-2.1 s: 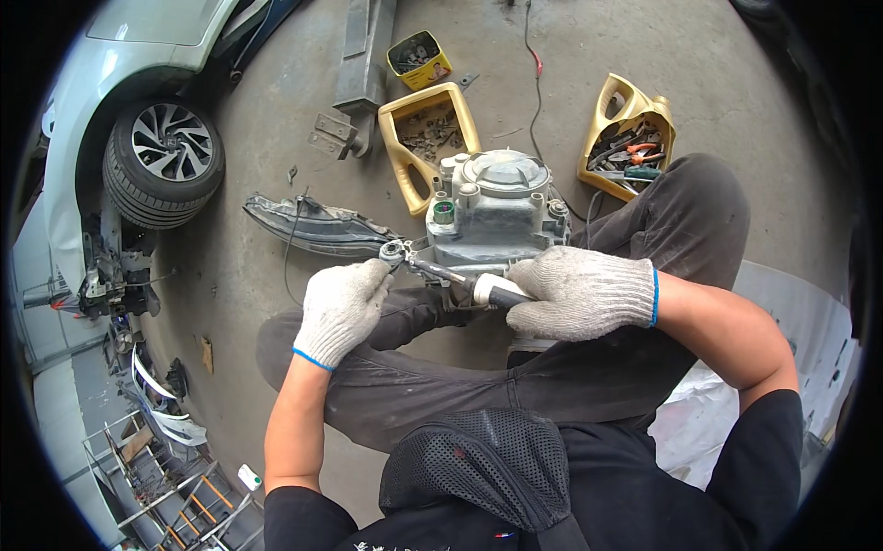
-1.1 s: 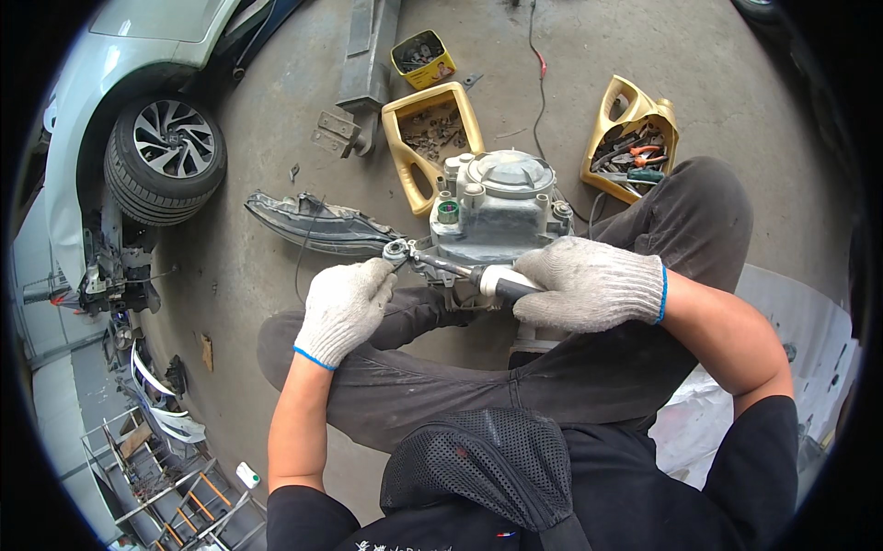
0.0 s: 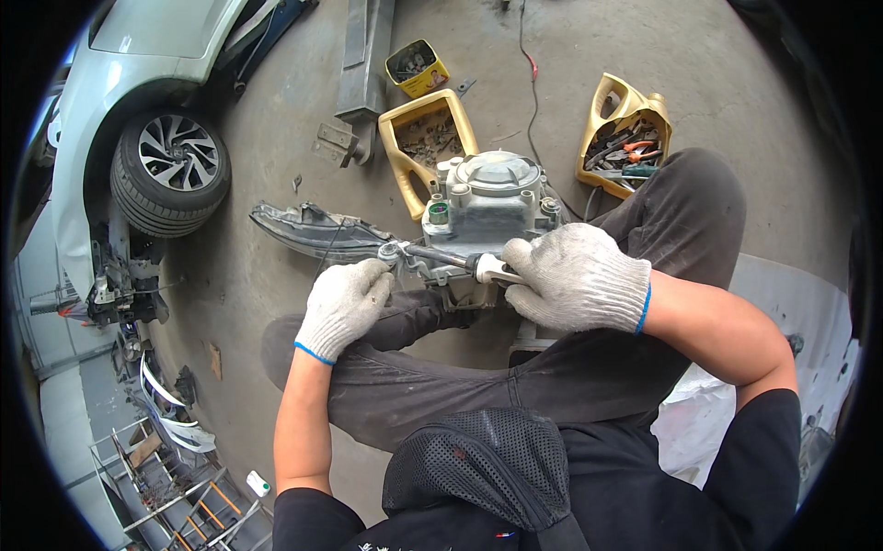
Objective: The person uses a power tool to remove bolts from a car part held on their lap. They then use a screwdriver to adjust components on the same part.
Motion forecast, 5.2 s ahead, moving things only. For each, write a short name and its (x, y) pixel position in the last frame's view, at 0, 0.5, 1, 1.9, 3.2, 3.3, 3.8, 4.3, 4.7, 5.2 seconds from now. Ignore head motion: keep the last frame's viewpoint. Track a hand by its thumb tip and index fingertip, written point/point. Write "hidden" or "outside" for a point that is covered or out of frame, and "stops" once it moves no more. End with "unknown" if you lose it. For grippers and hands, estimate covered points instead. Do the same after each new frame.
thin black plastic welding rod: (323, 262) (332, 256) (315, 273) (394, 270) (313, 271) (309, 272) (302, 272) (307, 271) (309, 269) (299, 290)
right hand: (520, 291)/(532, 266) (521, 286)/(529, 261) (529, 289)/(542, 260) (524, 287)/(532, 260) (521, 292)/(530, 267) (521, 292)/(530, 267) (521, 291)/(530, 267) (519, 291)/(528, 266) (523, 290)/(533, 270) (507, 293)/(516, 288)

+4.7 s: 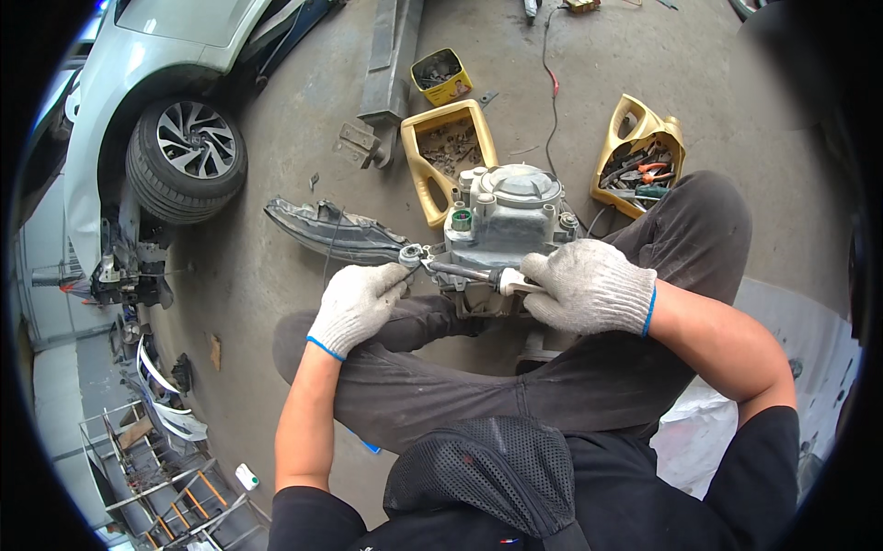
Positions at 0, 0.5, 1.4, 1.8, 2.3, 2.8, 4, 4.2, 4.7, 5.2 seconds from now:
soldering iron with black and white handle: (510, 281) (515, 281) (496, 321) stops
thin black plastic welding rod: (326, 264) (313, 284) (416, 271) (326, 289) stops
right hand: (537, 299)/(546, 281) (523, 301)/(530, 297) (500, 339)/(507, 346) (499, 338)/(509, 348) (500, 337)/(507, 349) (499, 337)/(506, 347) (495, 338)/(503, 342) (496, 338)/(503, 345) stops

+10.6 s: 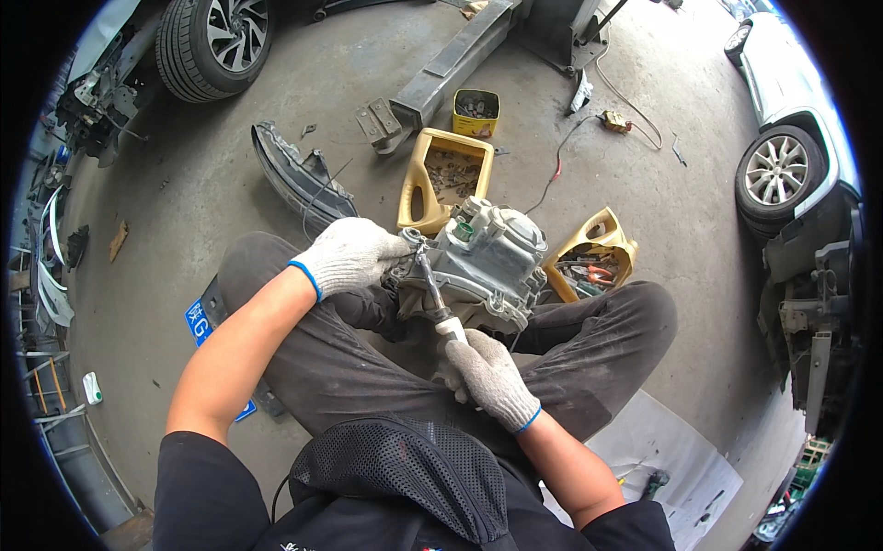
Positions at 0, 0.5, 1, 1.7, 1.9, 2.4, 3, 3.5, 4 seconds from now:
soldering iron with black and white handle: (450, 331) (464, 324) (477, 317) (473, 318) (473, 316) (471, 316) (471, 318) (464, 325) (435, 333)
thin black plastic welding rod: (304, 219) (299, 220) (302, 220) (308, 223) (311, 224) (318, 225) (338, 221) (380, 234) (385, 190)
left hand: (391, 263)/(403, 252) (387, 261)/(399, 252) (391, 259)/(400, 252) (392, 259)/(402, 252) (394, 260)/(404, 251) (396, 262)/(395, 258) (401, 266)/(389, 266) (381, 262)/(385, 255) (381, 200)/(386, 206)
right hand: (450, 345)/(445, 354) (460, 342)/(460, 347) (480, 344)/(494, 315) (478, 345)/(492, 315) (478, 345)/(494, 313) (478, 345)/(493, 316) (478, 346)/(491, 317) (467, 348)/(474, 335) (437, 356)/(443, 363)

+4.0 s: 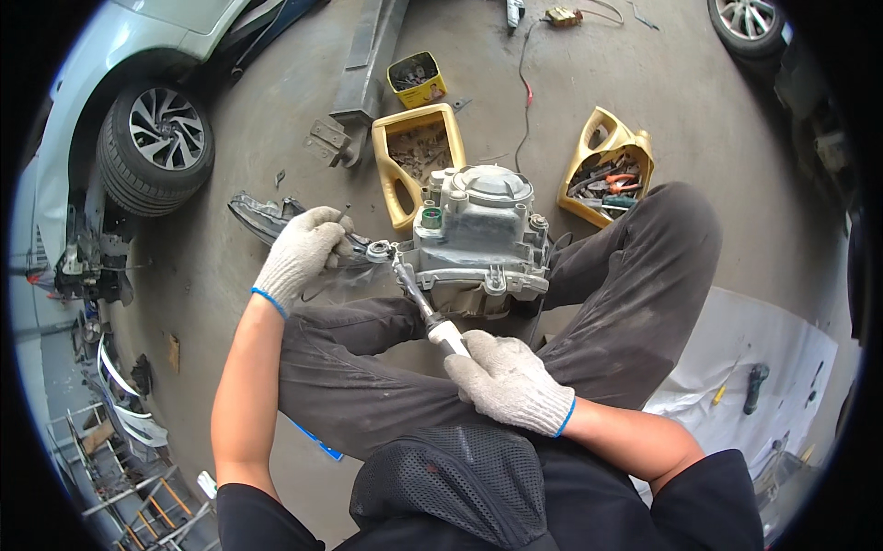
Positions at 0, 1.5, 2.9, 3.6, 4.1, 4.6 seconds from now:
soldering iron with black and white handle: (446, 336) (454, 324) (478, 240) (476, 241) (478, 236) (473, 261)
thin black plastic welding rod: (341, 216) (366, 232) (369, 238) stops
left hand: (340, 229)/(351, 229) (366, 243)/(374, 249) (371, 244)/(374, 250) (368, 245)/(374, 253) stops
right hand: (454, 361)/(469, 361) (466, 353)/(479, 328) (495, 239)/(520, 233) (492, 239)/(519, 231) (500, 239)/(528, 239) (506, 273)/(527, 263)

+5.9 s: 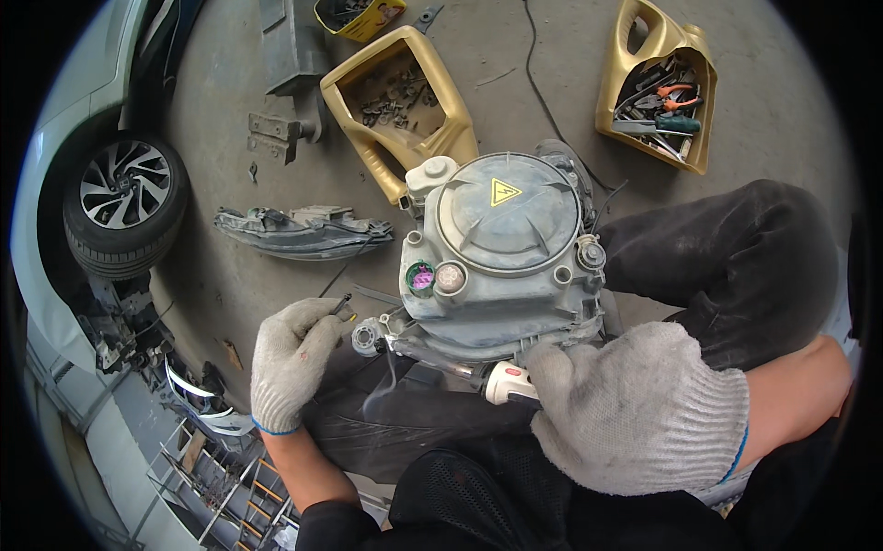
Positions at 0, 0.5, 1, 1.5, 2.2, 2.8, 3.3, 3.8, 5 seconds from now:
soldering iron with black and white handle: (506, 383) (501, 384) (498, 363) (491, 367) (493, 370) (417, 317) (425, 305) (430, 326) (429, 294)
thin black plastic welding rod: (339, 304) (355, 307) (319, 288) (323, 283) (332, 289) (349, 301) (306, 360) (329, 336) (368, 285)
left hand: (336, 322)/(343, 314) (351, 325)/(356, 316) (310, 311)/(321, 285) (305, 308)/(306, 278) (308, 322)/(316, 292) (320, 328)/(325, 299) (312, 287)/(329, 268) (334, 286)/(354, 274) (339, 283)/(358, 277)
right hand: (546, 426)/(562, 376) (551, 415)/(569, 373) (551, 397)/(577, 359) (548, 393)/(556, 346) (549, 398)/(562, 351) (560, 431)/(425, 360) (352, 383)/(331, 246) (452, 271)/(447, 247) (444, 216)/(457, 227)

